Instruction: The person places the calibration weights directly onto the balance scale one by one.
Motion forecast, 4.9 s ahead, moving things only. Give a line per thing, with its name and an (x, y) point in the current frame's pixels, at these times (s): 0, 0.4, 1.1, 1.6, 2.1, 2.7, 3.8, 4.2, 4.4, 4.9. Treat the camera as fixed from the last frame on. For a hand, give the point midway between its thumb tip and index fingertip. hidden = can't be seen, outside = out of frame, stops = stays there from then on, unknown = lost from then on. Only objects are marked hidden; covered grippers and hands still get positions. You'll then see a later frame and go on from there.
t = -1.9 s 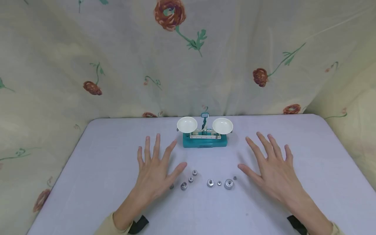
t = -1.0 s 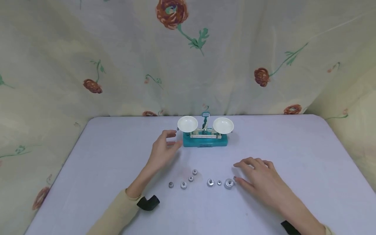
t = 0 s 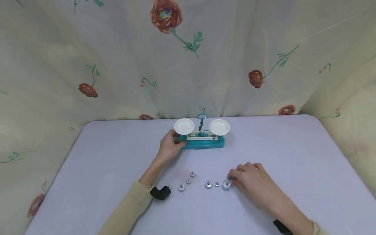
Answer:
tiny silver calibration weight: (233, 179) (232, 179) (231, 177) (230, 173) (228, 164) (226, 159) (223, 137) (220, 131) (219, 130) (217, 129)
right hand: (232, 178) (232, 177) (231, 175) (232, 170) (230, 163) (228, 159) (225, 139) (222, 134) (221, 132) (219, 129)

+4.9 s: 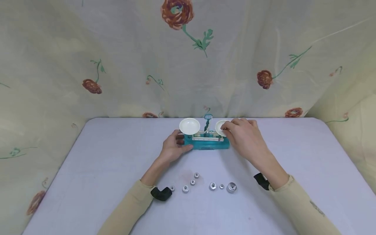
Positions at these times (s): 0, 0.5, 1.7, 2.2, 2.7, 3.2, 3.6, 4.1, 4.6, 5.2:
right hand: (225, 130) (225, 131) (229, 136) (231, 144) (229, 153) (222, 167) (217, 172) (215, 180) (214, 183) (214, 183)

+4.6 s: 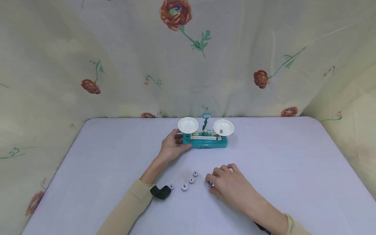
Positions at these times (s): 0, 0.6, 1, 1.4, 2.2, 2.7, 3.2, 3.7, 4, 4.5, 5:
medium silver calibration weight: (211, 184) (211, 184) (211, 184) (213, 179) (213, 169) (217, 161) (220, 157) (223, 147) (226, 142) (230, 135) (230, 130)
right hand: (212, 181) (213, 181) (214, 181) (216, 176) (215, 167) (219, 160) (220, 155) (224, 148) (226, 143) (229, 136) (229, 132)

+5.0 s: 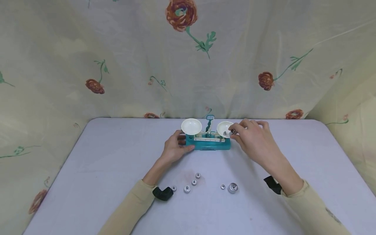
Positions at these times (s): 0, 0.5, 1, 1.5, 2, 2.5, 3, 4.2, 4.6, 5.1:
medium silver calibration weight: (234, 132) (231, 128) (228, 127) stops
right hand: (232, 134) (230, 129) (228, 128) (226, 127) (227, 127) (228, 127) (230, 133) (228, 158) (226, 167) (226, 175)

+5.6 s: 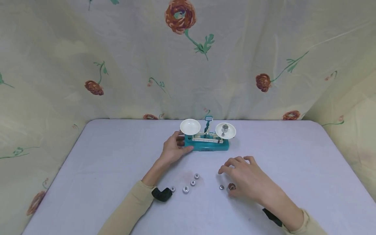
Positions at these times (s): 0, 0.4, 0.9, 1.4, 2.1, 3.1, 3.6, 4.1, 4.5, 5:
large silver calibration weight: (232, 188) (231, 183) (229, 174) (228, 170) (228, 168) (229, 164) (232, 157) (232, 147) (231, 139) (230, 135)
right hand: (226, 180) (228, 176) (226, 172) (227, 169) (228, 167) (229, 163) (230, 155) (230, 146) (230, 139) (229, 134)

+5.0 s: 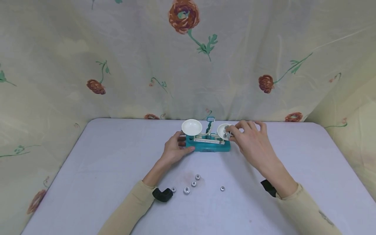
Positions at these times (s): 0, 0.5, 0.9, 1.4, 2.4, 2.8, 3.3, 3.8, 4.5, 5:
right hand: (231, 135) (229, 134) (228, 134) (229, 131) (231, 137) (229, 143) (227, 152) (223, 165) (221, 181) (222, 182)

